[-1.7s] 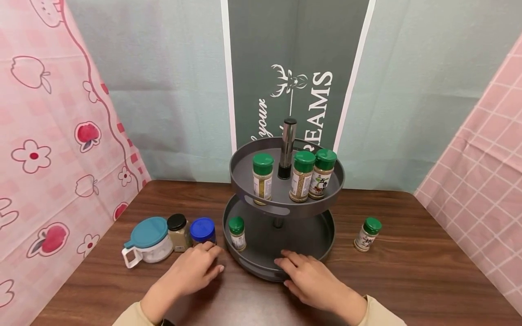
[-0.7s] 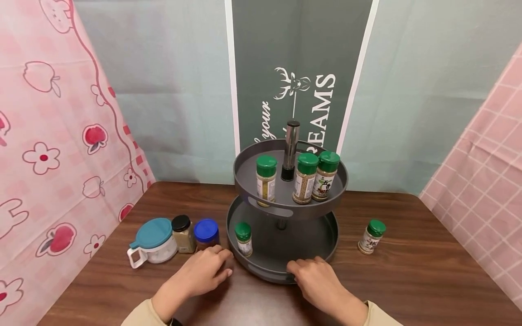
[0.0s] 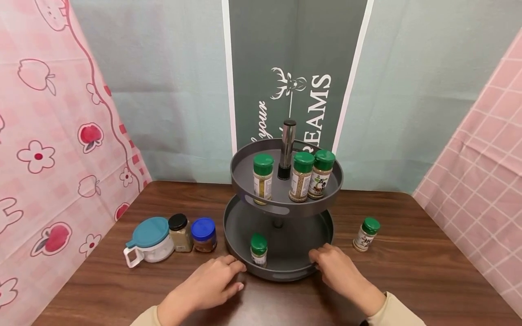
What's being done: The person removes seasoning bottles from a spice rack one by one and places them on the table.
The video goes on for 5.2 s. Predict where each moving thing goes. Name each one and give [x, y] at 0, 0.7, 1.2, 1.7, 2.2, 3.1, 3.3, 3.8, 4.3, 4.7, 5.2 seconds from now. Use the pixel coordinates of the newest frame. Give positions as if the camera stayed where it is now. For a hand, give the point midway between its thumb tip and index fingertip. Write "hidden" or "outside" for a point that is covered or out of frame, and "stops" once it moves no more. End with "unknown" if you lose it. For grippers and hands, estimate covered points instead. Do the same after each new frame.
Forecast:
left hand: [248, 282] [261, 294] [267, 300] [267, 300] [260, 290] [238, 242] [235, 234] [235, 240] stops
right hand: [325, 269] [338, 257] [338, 254] [338, 254] [331, 251] [327, 249] [325, 249] [322, 249] [312, 250] [302, 254] [287, 254]

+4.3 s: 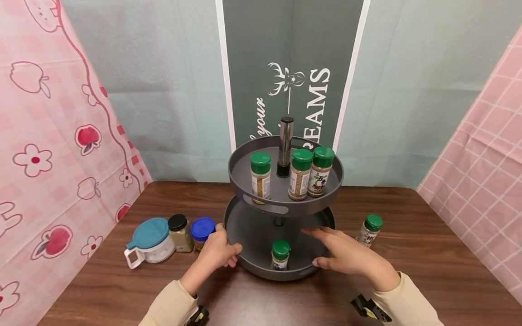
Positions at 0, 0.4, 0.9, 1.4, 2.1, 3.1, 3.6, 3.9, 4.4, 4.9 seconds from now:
short green-capped seasoning bottle: [281, 254] [281, 254] [281, 254] [281, 254] [278, 257] [279, 257] [283, 253] [287, 249] [296, 246] [323, 236]
right hand: [313, 249] [302, 253] [287, 253] [277, 262] [281, 265] [284, 265] [287, 255] [289, 251] [298, 246] [324, 235]

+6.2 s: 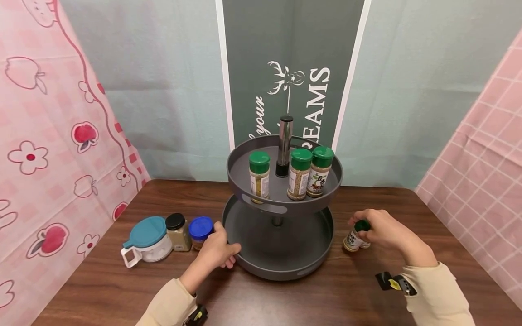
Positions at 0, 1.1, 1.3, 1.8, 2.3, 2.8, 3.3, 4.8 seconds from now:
right hand: [361, 233] [353, 235] [352, 232] [356, 225] [353, 203] [353, 175] [335, 161] [320, 163]

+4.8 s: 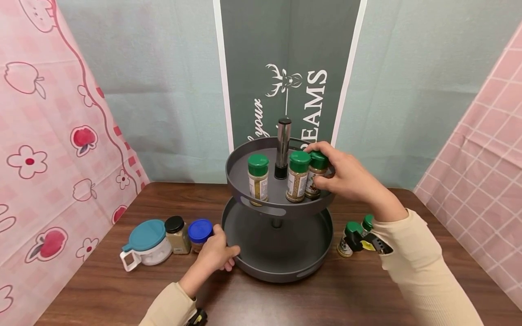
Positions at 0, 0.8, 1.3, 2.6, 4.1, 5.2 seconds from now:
tall green-capped seasoning bottle with picture label: [316, 175] [330, 160] [334, 159] [384, 177] [398, 217] [387, 238]
right hand: [318, 165] [331, 154] [337, 150] [389, 172] [405, 215] [398, 235]

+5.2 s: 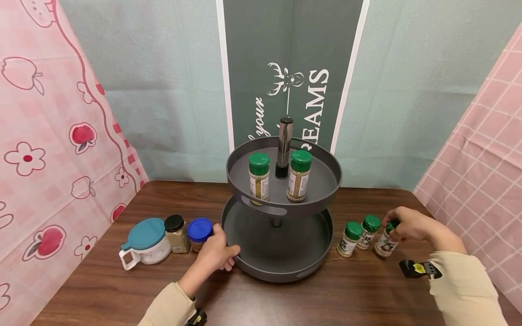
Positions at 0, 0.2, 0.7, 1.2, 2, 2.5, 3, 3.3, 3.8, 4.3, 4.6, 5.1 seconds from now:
right hand: [399, 235] [397, 238] [395, 239] [395, 238] [394, 234] [387, 219] [374, 207] [369, 201] [355, 189] [339, 172] [327, 164] [304, 166]

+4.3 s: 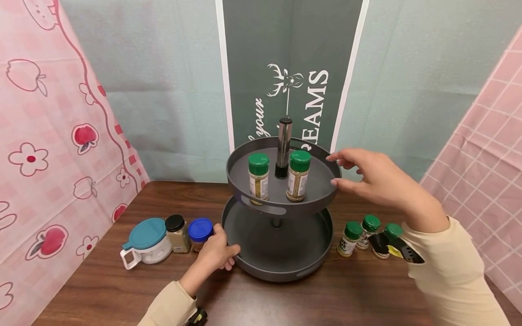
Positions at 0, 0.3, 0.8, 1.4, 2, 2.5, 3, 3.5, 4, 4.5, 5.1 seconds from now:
tall green-capped seasoning bottle with white label: [298, 176] [298, 176] [298, 176] [297, 179] [297, 179] [308, 168] [313, 165] [341, 162] [367, 168] [373, 185] [378, 212]
right hand: [337, 172] [326, 164] [303, 166] [296, 171] [296, 171] [304, 157] [311, 153] [340, 150] [366, 155] [373, 175] [378, 207]

